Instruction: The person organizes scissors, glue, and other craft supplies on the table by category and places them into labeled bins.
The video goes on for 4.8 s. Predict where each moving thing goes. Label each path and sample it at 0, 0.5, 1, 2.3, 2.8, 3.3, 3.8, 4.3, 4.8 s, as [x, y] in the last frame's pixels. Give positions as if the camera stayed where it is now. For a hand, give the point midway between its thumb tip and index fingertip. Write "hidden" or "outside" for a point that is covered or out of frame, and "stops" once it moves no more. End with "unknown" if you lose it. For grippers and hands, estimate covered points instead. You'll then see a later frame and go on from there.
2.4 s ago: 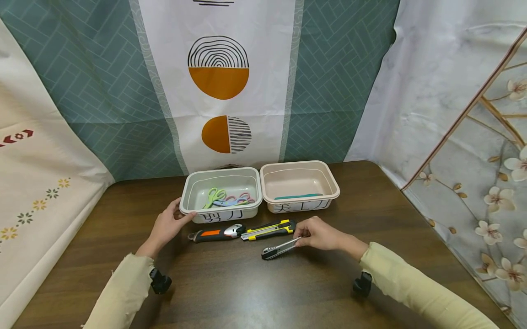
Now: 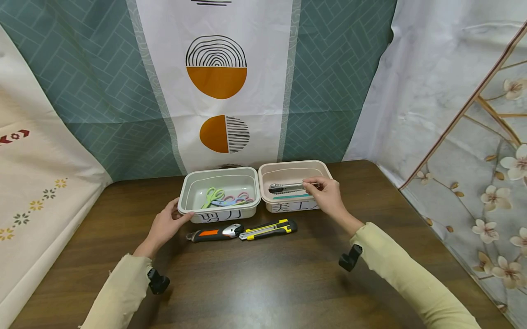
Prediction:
right hand: [301, 183] [304, 179] [304, 179] [305, 179] [299, 182] [290, 194] [278, 216] [269, 229] [266, 231]

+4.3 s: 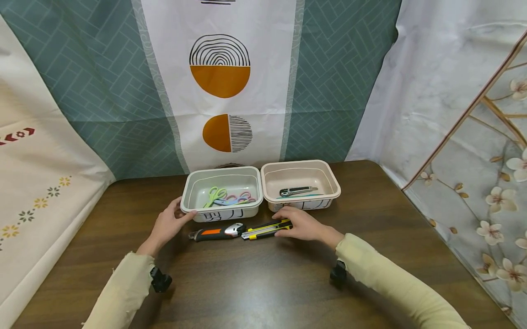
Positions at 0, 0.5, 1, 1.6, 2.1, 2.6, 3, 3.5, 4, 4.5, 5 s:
yellow and black utility knife: [271, 229] [270, 230] [274, 234] [282, 246] [284, 236] [286, 224] [289, 217] [291, 206] [293, 198] [299, 189] [299, 188]
right hand: [271, 228] [268, 231] [274, 235] [284, 249] [288, 236] [289, 224] [292, 217] [295, 206] [297, 197] [302, 188] [301, 186]

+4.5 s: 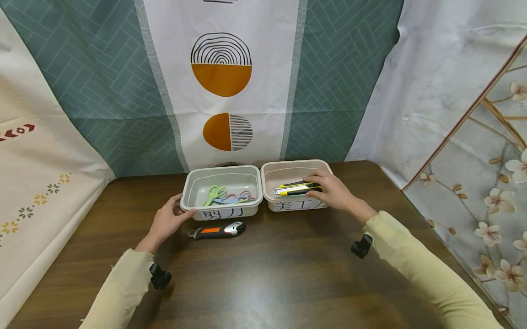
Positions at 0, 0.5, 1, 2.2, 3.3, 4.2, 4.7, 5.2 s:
right hand: [302, 188] [301, 186] [299, 183] [290, 184] [259, 207] [239, 230] [228, 234] [223, 234]

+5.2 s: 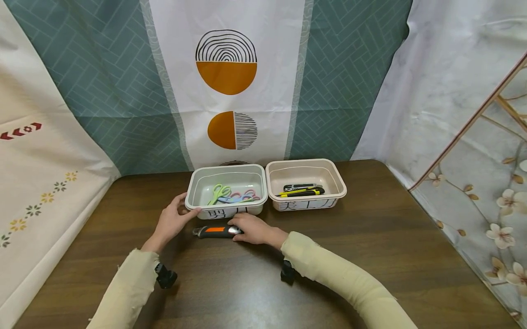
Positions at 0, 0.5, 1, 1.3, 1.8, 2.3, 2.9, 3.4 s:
orange and black utility knife: [221, 230] [226, 239] [239, 240] [250, 236] [267, 225] [278, 199] [294, 182] [299, 181]
right hand: [227, 233] [234, 239] [249, 239] [261, 235] [279, 224] [289, 200] [303, 186] [308, 183]

